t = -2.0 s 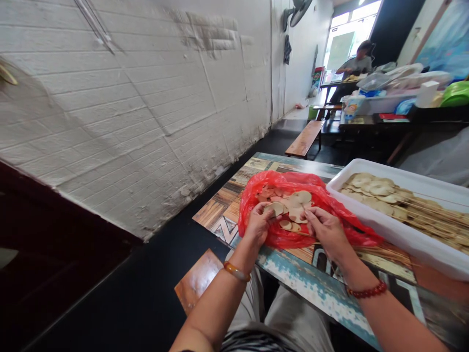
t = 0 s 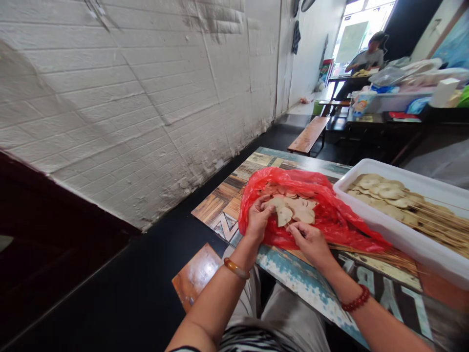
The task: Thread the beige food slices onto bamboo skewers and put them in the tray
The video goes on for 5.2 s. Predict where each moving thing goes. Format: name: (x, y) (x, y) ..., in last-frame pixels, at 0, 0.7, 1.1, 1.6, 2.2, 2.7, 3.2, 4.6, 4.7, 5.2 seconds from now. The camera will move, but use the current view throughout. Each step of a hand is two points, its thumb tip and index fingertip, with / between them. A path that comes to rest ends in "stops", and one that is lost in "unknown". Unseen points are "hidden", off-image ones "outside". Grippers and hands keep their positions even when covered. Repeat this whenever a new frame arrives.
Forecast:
left hand: (276, 206)/(270, 197) (276, 208)/(272, 200) (272, 205)/(271, 200) (273, 205)/(271, 206) (272, 205)/(272, 207) (272, 206)/(272, 206) (272, 206)/(271, 207) (279, 210)/(279, 211) (280, 209)/(280, 209) (276, 208)/(282, 205)

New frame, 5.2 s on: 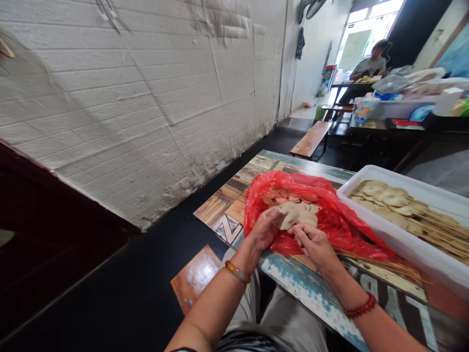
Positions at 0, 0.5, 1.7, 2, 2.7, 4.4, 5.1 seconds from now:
bamboo skewer with beige slices: (289, 222) (284, 221) (291, 220) (319, 203) (323, 212) hidden (313, 233)
beige food slice: (289, 210) (277, 210) (289, 211) (315, 194) (318, 202) hidden (309, 223)
beige food slice: hidden hidden hidden (285, 208) (285, 208) (302, 206) (290, 208)
left hand: (280, 211)/(286, 209) (277, 208)/(279, 205) (281, 208)/(286, 207) (276, 203)/(278, 202) (270, 209)/(274, 202) (297, 205)/(294, 204) (288, 209)/(287, 204)
right hand: (294, 228)/(289, 234) (293, 230)/(287, 231) (297, 228)/(293, 232) (324, 215)/(318, 218) (330, 225)/(322, 231) unknown

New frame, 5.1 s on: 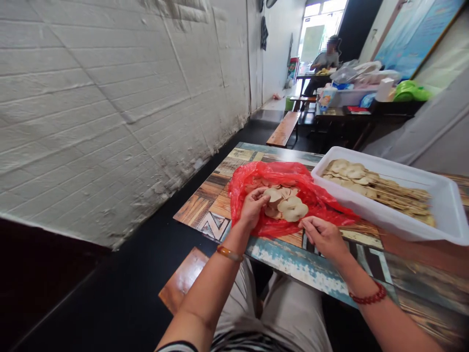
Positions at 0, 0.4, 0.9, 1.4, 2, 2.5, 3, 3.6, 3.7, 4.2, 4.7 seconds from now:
bamboo skewer with beige slices: (295, 214) (291, 213) (286, 214) (284, 217) (282, 218) (283, 218) (282, 216) (279, 216) stops
beige food slice: (291, 205) (287, 205) (283, 207) (282, 208) (280, 210) (281, 209) (281, 207) (276, 208) stops
left hand: (271, 196)/(269, 192) (268, 197)/(265, 195) (269, 199)/(264, 190) (268, 198)/(264, 190) (268, 196)/(264, 189) (271, 197)/(266, 188) (272, 198)/(264, 186) (266, 196)/(262, 190) (265, 196)/(263, 190) (265, 197)/(264, 190) (261, 195)/(260, 192)
right hand: (303, 221)/(299, 228) (299, 222)/(296, 230) (295, 226)/(293, 234) (293, 223)/(291, 232) (292, 224)/(288, 232) (291, 224)/(288, 232) (289, 222)/(287, 230) (288, 224)/(286, 231) (288, 224)/(286, 232) (285, 222)/(282, 228) (285, 224)/(283, 229)

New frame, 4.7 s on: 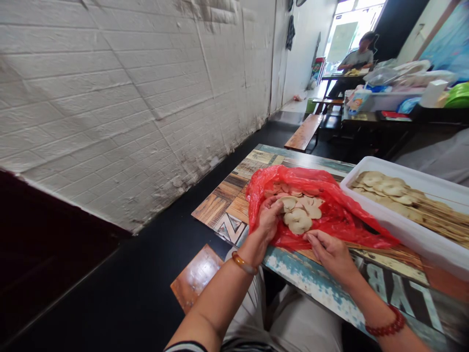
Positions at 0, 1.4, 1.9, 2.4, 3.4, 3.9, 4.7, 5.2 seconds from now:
bamboo skewer with beige slices: (300, 225) (298, 223) (299, 223) (300, 223) (305, 218) (303, 219) (295, 214) (294, 214)
beige food slice: (298, 217) (296, 215) (297, 215) (299, 215) (302, 209) (301, 211) (291, 206) (290, 207)
beige food slice: (288, 204) (290, 204) (291, 204) (293, 204) (295, 200) (294, 199) (281, 196) (280, 198)
left hand: (285, 202)/(282, 198) (287, 203)/(288, 201) (288, 203)/(287, 203) (289, 204)/(289, 205) (297, 210)/(297, 199) (283, 197)/(292, 198) (287, 201)/(285, 194) (287, 201)/(287, 196)
right hand: (309, 237)/(305, 242) (306, 233)/(301, 239) (306, 233)/(302, 240) (306, 231)/(301, 238) (310, 226)/(305, 233) (310, 227)/(304, 234) (305, 232)/(298, 232) (305, 233)/(300, 239)

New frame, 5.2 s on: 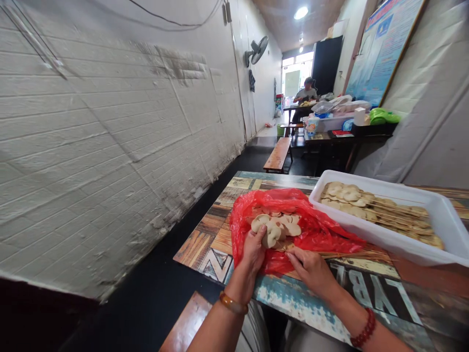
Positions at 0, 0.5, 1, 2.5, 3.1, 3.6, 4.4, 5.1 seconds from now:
bamboo skewer with beige slices: (276, 238) (277, 239) (279, 240) (309, 214) (312, 215) (317, 213) (297, 240) (302, 250)
beige food slice: (272, 231) (274, 232) (277, 232) (304, 208) (308, 208) (313, 206) (290, 235) (295, 246)
beige food slice: (261, 224) (263, 224) (267, 224) (297, 197) (300, 197) (306, 195) (281, 229) (285, 239)
beige food slice: hidden hidden hidden hidden hidden (285, 213) (268, 225) (268, 227)
left hand: (267, 226)/(267, 221) (270, 227)/(270, 223) (273, 228)/(273, 224) (271, 228)/(271, 224) (300, 227)/(303, 226) (285, 212)/(280, 213) (270, 226)/(267, 220) (272, 233)/(268, 220)
right hand: (290, 255)/(288, 262) (289, 254)/(288, 260) (289, 253)/(287, 259) (320, 227)/(314, 229) (326, 228)/(317, 229) (329, 225)/(322, 231) (311, 249)/(311, 256) (317, 262)/(313, 264)

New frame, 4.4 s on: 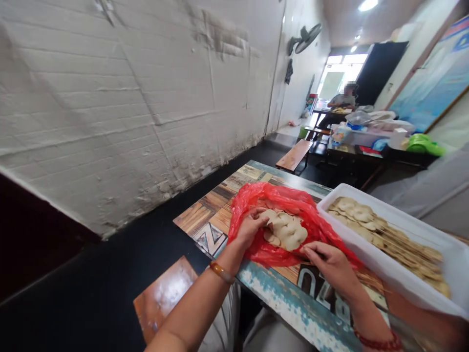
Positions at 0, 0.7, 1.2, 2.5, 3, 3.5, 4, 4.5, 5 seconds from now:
bamboo skewer with beige slices: (294, 239) (295, 250) (295, 250) (293, 250) (294, 249) (292, 248) stops
beige food slice: (289, 232) (290, 243) (290, 243) (288, 243) stops
beige food slice: (281, 224) (281, 234) stops
left hand: (271, 218)/(269, 212) (271, 225)/(270, 212) (272, 225)/(271, 211) (274, 226)/(271, 209) (275, 228)/(272, 211) (269, 219)/(267, 211) stops
right hand: (306, 251)/(303, 257) (308, 265)/(303, 265) (308, 264)/(302, 266) (306, 263)/(301, 267) (306, 262)/(301, 265) (304, 263)/(300, 264) (305, 264)/(297, 260) stops

